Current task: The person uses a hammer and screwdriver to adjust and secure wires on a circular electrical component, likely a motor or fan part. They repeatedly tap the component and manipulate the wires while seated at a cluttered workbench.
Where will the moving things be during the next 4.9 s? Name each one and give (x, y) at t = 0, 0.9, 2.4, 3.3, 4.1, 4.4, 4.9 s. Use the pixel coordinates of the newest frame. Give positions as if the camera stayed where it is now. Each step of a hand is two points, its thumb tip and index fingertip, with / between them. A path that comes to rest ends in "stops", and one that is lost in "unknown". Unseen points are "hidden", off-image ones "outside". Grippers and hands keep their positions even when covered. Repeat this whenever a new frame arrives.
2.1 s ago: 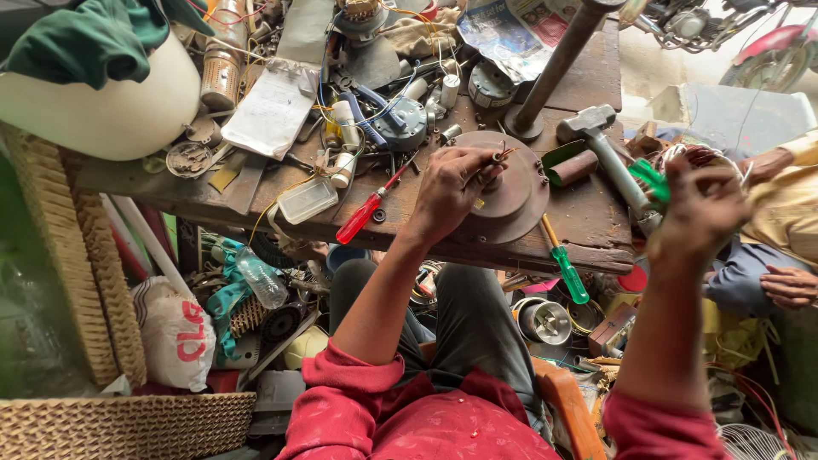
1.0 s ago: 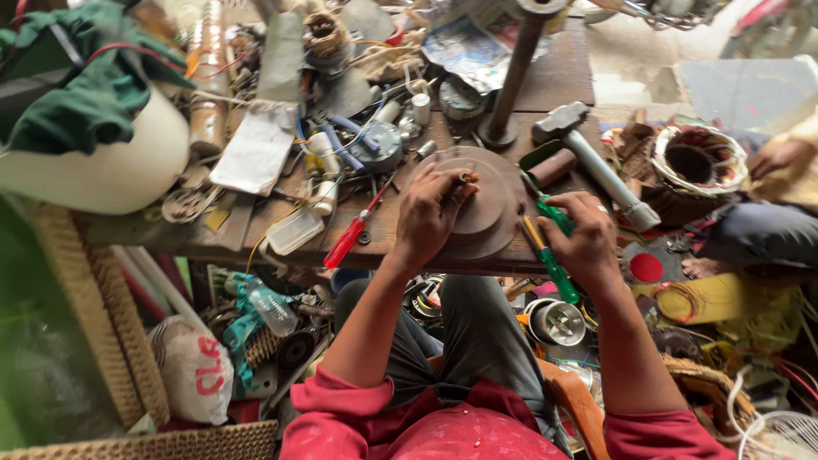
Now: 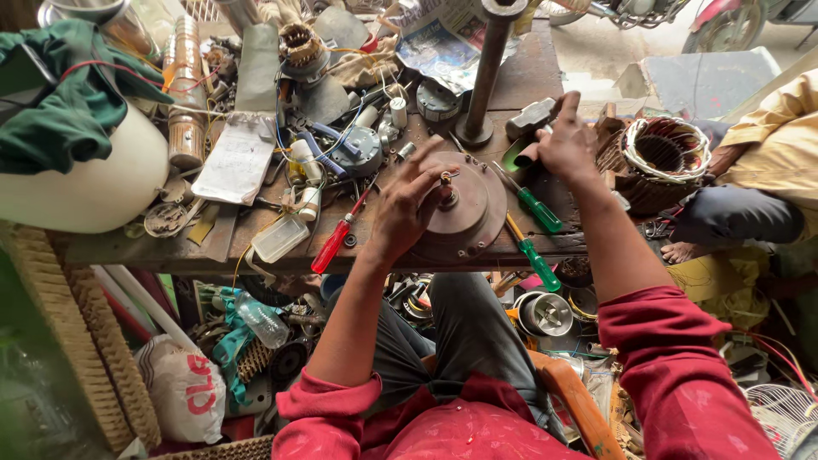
metal-handled hammer: (552, 135) (536, 196) (578, 244) (573, 270) (531, 289) (519, 298) (519, 295)
left hand: (448, 192)/(450, 171) (441, 200)/(417, 158) (454, 185)/(457, 177) (458, 192)/(462, 181) (450, 195)/(453, 185) (449, 193)/(448, 181) (454, 197)/(437, 186)
right hand: (542, 134)/(567, 102) (499, 195)/(501, 138) (574, 214)/(602, 170) (573, 239)/(613, 199) (535, 262)/(591, 236) (524, 269)/(579, 241) (526, 272)/(591, 249)

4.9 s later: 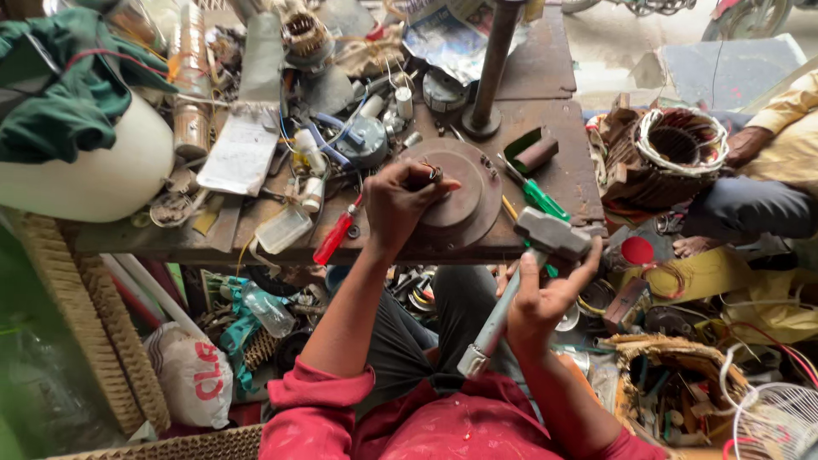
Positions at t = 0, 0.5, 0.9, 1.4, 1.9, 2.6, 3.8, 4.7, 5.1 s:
round brown fan motor housing: (445, 195) (446, 195) (444, 192) (429, 190) (432, 186) (398, 165) (417, 165) (417, 158) (436, 170)
metal-handled hammer: (518, 284) (585, 233) (569, 125) (545, 139) (551, 128) stops
left hand: (451, 185)/(434, 174) (445, 176)/(454, 163) (440, 178)/(447, 166) (437, 184)/(416, 177) (348, 212)/(359, 193) (413, 204)/(389, 180) (422, 222)/(395, 184) (402, 208)/(375, 173) (399, 213)/(376, 173)
right hand: (524, 260)/(591, 237) (578, 214)/(646, 163) (563, 132)/(555, 83) (518, 120)/(511, 104) (428, 138)/(425, 127) (379, 154)/(386, 127) (446, 137)/(448, 132) (442, 153)/(435, 147) (439, 128)/(437, 121)

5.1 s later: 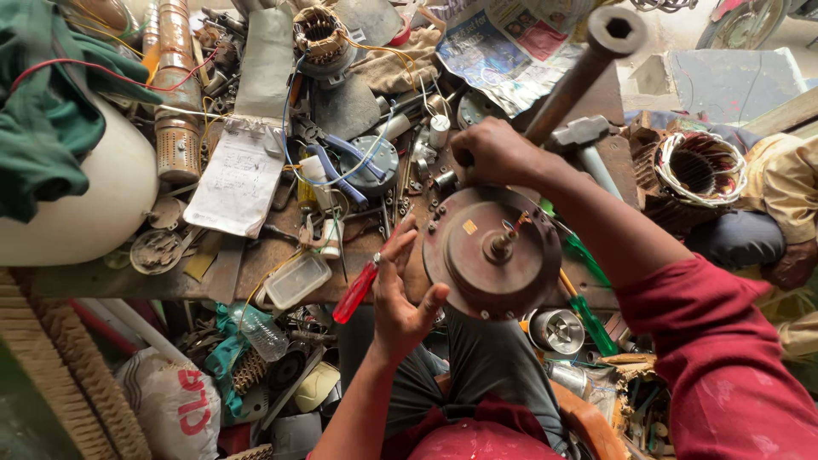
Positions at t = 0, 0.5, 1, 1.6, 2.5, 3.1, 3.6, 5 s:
round brown fan motor housing: (492, 253) (501, 259) (495, 267) (491, 274) (491, 274) (491, 274) (488, 263) (483, 262)
long green screwdriver with yellow shaft: (579, 305) (579, 305) (579, 305) (579, 305) (579, 305) (579, 305) (579, 305) (666, 276)
left hand: (444, 291)/(411, 235) (488, 263)/(445, 219) (487, 277)/(475, 268) (497, 293)/(500, 282) (488, 304)/(490, 289) (462, 306)/(473, 298) (478, 240)/(448, 199) (501, 266)/(452, 189)
right hand: (466, 168)/(465, 161) (546, 217)/(547, 199) (548, 289)/(558, 284) (509, 288)/(522, 285) (506, 307)/(517, 300) (494, 315)/(499, 304) (491, 327)/(486, 307) (712, 296)/(746, 300)

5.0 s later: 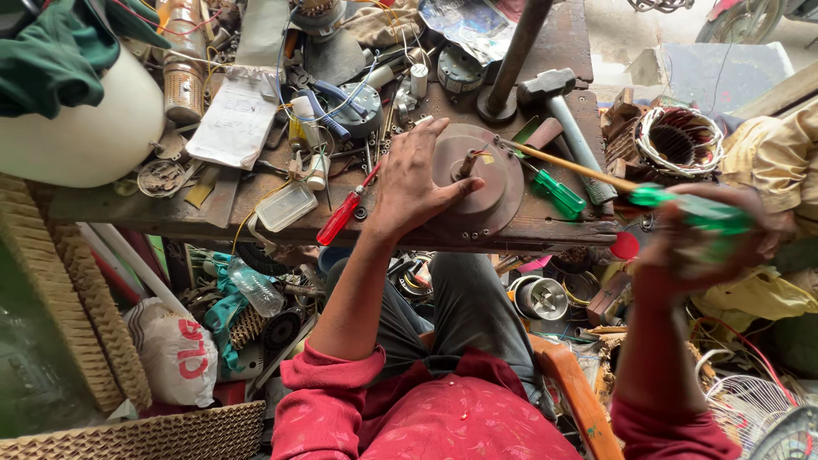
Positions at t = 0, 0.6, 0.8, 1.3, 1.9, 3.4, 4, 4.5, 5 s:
long green screwdriver with yellow shaft: (633, 190) (648, 184) (647, 174) (623, 180) (565, 181) (589, 173) (597, 204) (600, 205) (621, 203)
left hand: (482, 189)/(439, 119) (475, 172)/(470, 146) (471, 172)/(468, 151) (469, 173)/(466, 154) (469, 174)/(467, 156) (475, 170)/(462, 157) (492, 178)/(457, 115) (490, 175)/(445, 117) (486, 174)/(440, 120)
right hand: (670, 197)/(700, 199) (726, 159)/(722, 149) (720, 148)/(721, 127) (678, 164)/(763, 89) (574, 180)/(628, 78) (587, 147)/(642, 61) (696, 116)/(656, 144) (772, 209)/(701, 197) outside/(715, 182)

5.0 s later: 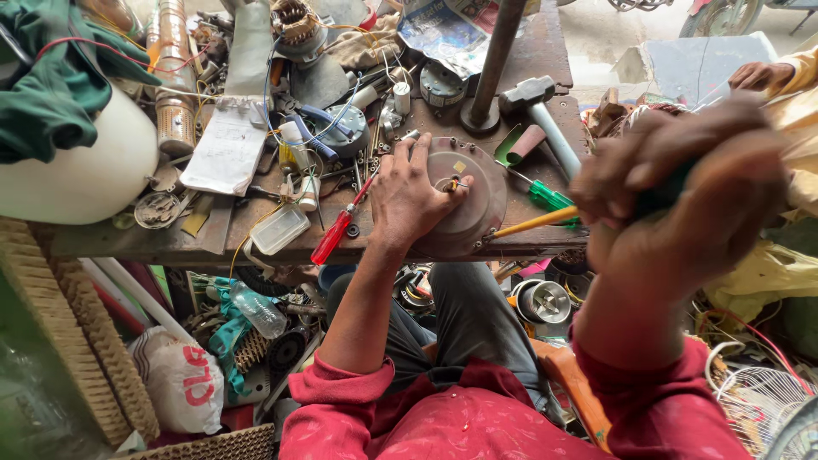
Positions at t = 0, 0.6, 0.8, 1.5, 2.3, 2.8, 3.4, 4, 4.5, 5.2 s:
round brown fan motor housing: (449, 195) (449, 197) (448, 196) (438, 200) (441, 203) (416, 237) (409, 236) (404, 233) (405, 233) (419, 198)
long green screwdriver with yellow shaft: (569, 212) (578, 211) (566, 214) (608, 187) (612, 148) (538, 166) hidden hidden hidden (503, 165)
left hand: (470, 185)/(423, 135) (470, 186)/(421, 135) (469, 185)/(420, 136) (463, 180)/(399, 158) (439, 197)/(440, 186) (409, 229)/(414, 220) (409, 223)/(411, 211) (406, 216)/(406, 204) (401, 208)/(404, 200) (426, 181)/(415, 168)
right hand: (759, 159)/(664, 187) (731, 123)/(660, 206) (708, 148)/(665, 212) (788, 91)/(723, 160) (755, 115)/(687, 143) (538, 167)/(559, 159) (445, 121)/(430, 125) (421, 148)/(409, 148) (422, 153)/(417, 145) (467, 255)/(461, 238)

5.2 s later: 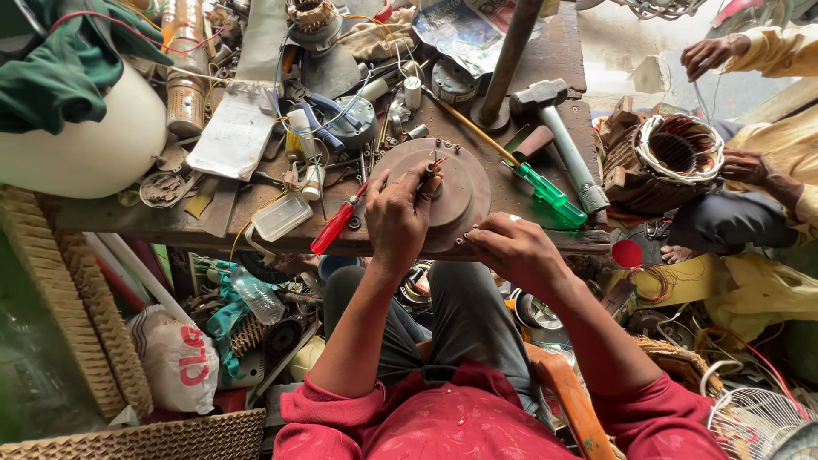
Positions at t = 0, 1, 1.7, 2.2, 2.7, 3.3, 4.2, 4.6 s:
long green screwdriver with yellow shaft: (519, 167) (519, 167) (519, 167) (519, 167) (519, 167) (561, 158) (571, 207) (543, 188)
left hand: (438, 178)/(427, 163) (436, 180)/(430, 164) (436, 181)/(430, 166) (435, 182)/(433, 167) (436, 181)/(434, 167) (461, 257)/(405, 196) stops
right hand: (474, 254)/(470, 238) (467, 254)/(469, 245) (481, 259)/(464, 242) (471, 250)/(462, 237) (482, 238)/(483, 217) (578, 176)/(607, 163) (612, 189)/(681, 114) (564, 169)/(638, 108)

